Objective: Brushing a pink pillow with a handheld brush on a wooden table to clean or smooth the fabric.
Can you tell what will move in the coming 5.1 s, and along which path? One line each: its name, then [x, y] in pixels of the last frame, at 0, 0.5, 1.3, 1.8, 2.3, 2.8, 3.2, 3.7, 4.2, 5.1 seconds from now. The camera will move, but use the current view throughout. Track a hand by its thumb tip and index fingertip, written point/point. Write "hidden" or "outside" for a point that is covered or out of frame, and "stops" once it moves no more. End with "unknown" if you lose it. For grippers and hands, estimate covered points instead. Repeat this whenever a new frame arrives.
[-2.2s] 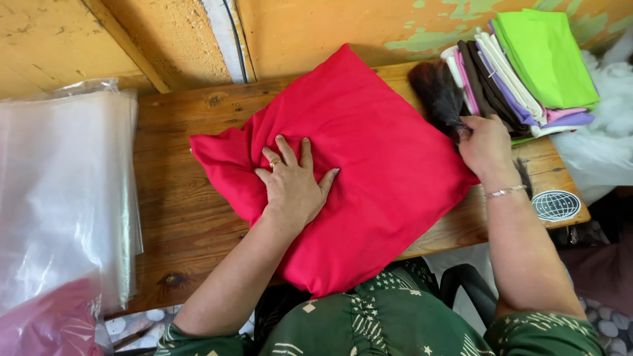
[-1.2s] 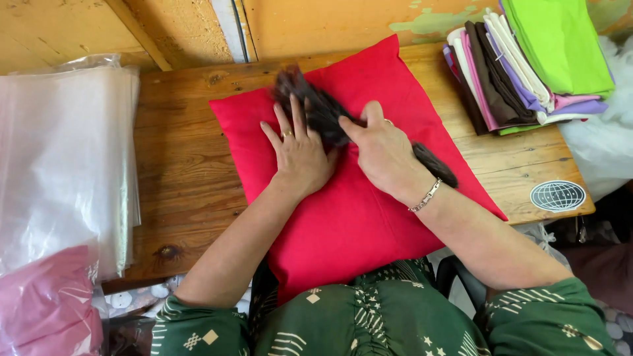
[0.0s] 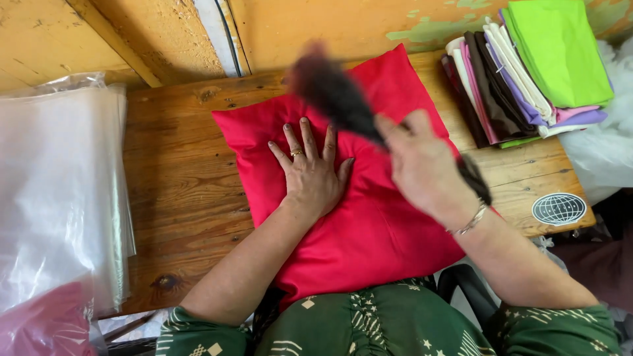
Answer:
bright pink pillow: [346, 176] [349, 186] [347, 186] [351, 181] [353, 183] [353, 176] [335, 195] [347, 187] stops
dark feather brush: [371, 127] [434, 110] [430, 124] [379, 161] [466, 160] [427, 110] [327, 132] [439, 126] [377, 136] [433, 129]
left hand: [350, 161]/[330, 124] [350, 164]/[332, 129] [351, 164]/[330, 129] [347, 168]/[326, 139] [321, 135]/[283, 101] [280, 167]/[273, 169] [278, 155]/[251, 121] [305, 147]/[294, 117] [309, 145]/[295, 121] [310, 146]/[299, 116]
right hand: [396, 144]/[378, 119] [442, 116]/[438, 98] [437, 134]/[435, 122] [403, 173]/[383, 154] [448, 183]/[463, 156] [448, 128]/[443, 109] [352, 150]/[337, 127] [449, 130]/[442, 119] [397, 152]/[392, 142] [435, 132]/[443, 132]

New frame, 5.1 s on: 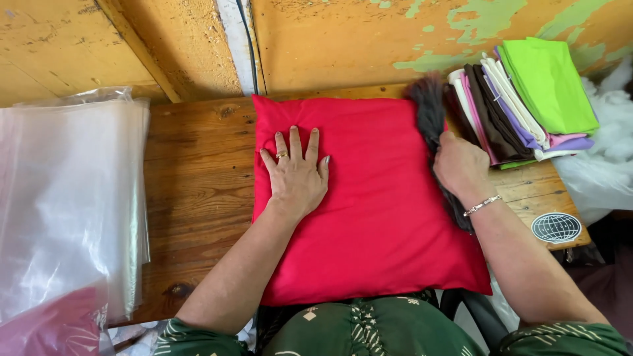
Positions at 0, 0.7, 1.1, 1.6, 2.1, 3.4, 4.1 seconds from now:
bright pink pillow: [361, 198] [367, 190] [377, 199] [363, 190] [353, 208] [354, 210] [354, 203]
dark feather brush: [437, 148] [469, 157] [484, 183] [455, 160] [376, 137] [439, 183] [357, 171]
left hand: [325, 159]/[315, 131] [326, 164]/[307, 143] [340, 166]/[320, 130] [313, 169]/[303, 173] [344, 202]/[320, 166] [347, 195]/[332, 164] [350, 171]/[339, 140]
right hand: [439, 151]/[446, 151] [468, 169]/[473, 168] [500, 199]/[496, 181] [461, 182]/[474, 174] [385, 147]/[381, 124] [438, 201]/[448, 194] [381, 185]/[360, 173]

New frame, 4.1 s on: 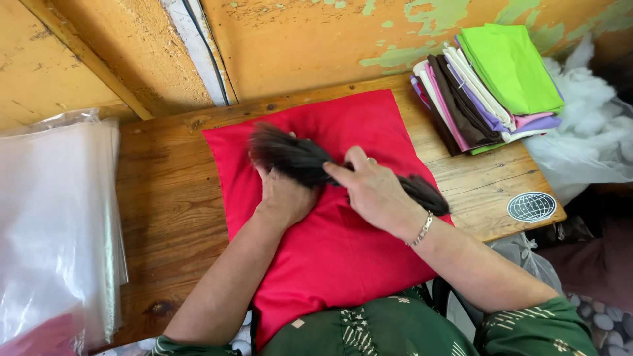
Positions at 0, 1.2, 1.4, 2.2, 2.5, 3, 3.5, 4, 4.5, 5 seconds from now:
bright pink pillow: [328, 203] [327, 202] [334, 205] [336, 204] [334, 202] [330, 197] [323, 193] [334, 197] [333, 189] [311, 189]
dark feather brush: [326, 170] [346, 162] [421, 139] [362, 139] [394, 142] [364, 147] [350, 184] [414, 180] [402, 141] [337, 181]
left hand: [320, 171]/[307, 142] [331, 179]/[317, 159] [332, 181]/[322, 153] [334, 182]/[325, 151] [333, 182]/[325, 152] [334, 184]/[326, 152] [334, 174]/[291, 124] [336, 173]/[307, 137] [295, 156]/[285, 161] [301, 159]/[276, 135]
right hand: [351, 182]/[329, 172] [367, 172]/[350, 160] [430, 140]/[422, 130] [373, 142]/[359, 123] [408, 151]/[398, 144] [376, 149]/[370, 148] [361, 195]/[351, 189] [399, 201]/[414, 166] [422, 160]/[421, 142] [348, 195]/[328, 181]

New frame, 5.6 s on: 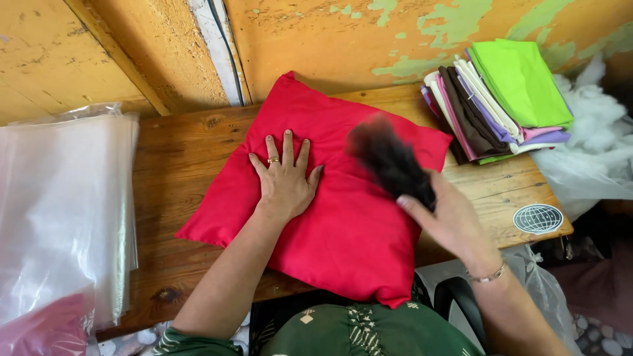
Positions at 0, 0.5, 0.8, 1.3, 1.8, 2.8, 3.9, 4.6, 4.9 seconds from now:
bright pink pillow: [321, 188] [345, 206] [342, 201] [346, 198] [341, 199] [342, 199] [350, 198] [353, 196] [356, 194]
dark feather brush: [413, 186] [426, 158] [332, 183] [342, 163] [423, 127] [423, 198] [366, 140] [415, 131] [393, 128]
left hand: [321, 167]/[306, 142] [312, 196]/[299, 172] [304, 168]/[291, 131] [313, 174]/[298, 154] [317, 168]/[298, 137] [315, 167]/[297, 144] [330, 165]/[296, 134] [332, 166]/[309, 138] [334, 165]/[308, 137]
right hand: [401, 197]/[418, 171] [427, 176]/[434, 146] [350, 191]/[328, 179] [361, 181]/[344, 163] [428, 135]/[425, 117] [425, 216]/[436, 180] [378, 154]/[367, 137] [422, 138]/[414, 123] [404, 146]/[395, 123]

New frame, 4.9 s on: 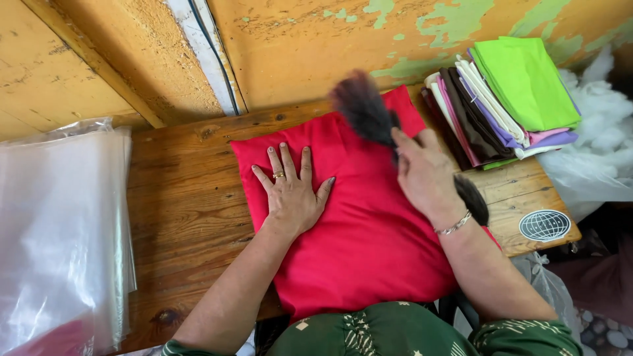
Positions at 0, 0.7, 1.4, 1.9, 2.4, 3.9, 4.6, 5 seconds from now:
bright pink pillow: [356, 208] [356, 209] [361, 212] [358, 213] [359, 234] [357, 221] [354, 220] [349, 213]
dark feather brush: [393, 138] [378, 159] [465, 177] [457, 193] [392, 121] [433, 144] [433, 154] [381, 182]
left hand: [332, 179]/[305, 149] [331, 181]/[305, 151] [329, 181]/[304, 152] [306, 174]/[293, 170] [298, 219]/[285, 211] [320, 170]/[292, 146] stops
right hand: [404, 156]/[394, 133] [392, 176]/[377, 152] [449, 183]/[464, 166] [452, 212]/[461, 188] [384, 134]/[387, 105] [439, 147]/[433, 132] [438, 156]/[432, 140] [398, 194]/[385, 179]

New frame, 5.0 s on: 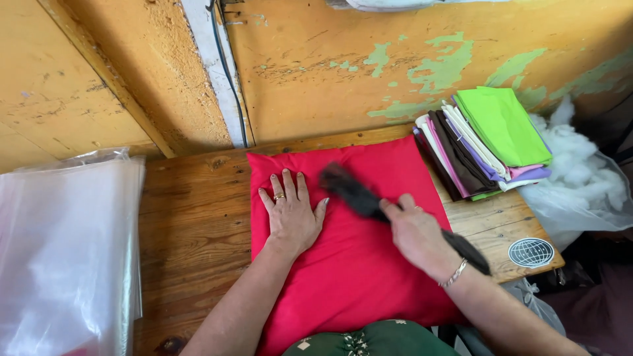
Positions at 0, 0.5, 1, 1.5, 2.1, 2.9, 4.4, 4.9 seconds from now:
bright pink pillow: [351, 239] [351, 243] [355, 242] [350, 238] [349, 239] [361, 237] [356, 258] [353, 247]
dark feather brush: [381, 210] [391, 206] [437, 188] [375, 214] [378, 218] [366, 240] [374, 169] [340, 209]
right hand: [397, 221]/[384, 207] [403, 220]/[392, 204] [443, 191]/[443, 183] [387, 224]/[387, 220] [384, 221]/[380, 207] [373, 248]/[371, 239] [374, 182]/[379, 157] [338, 202]/[332, 186]

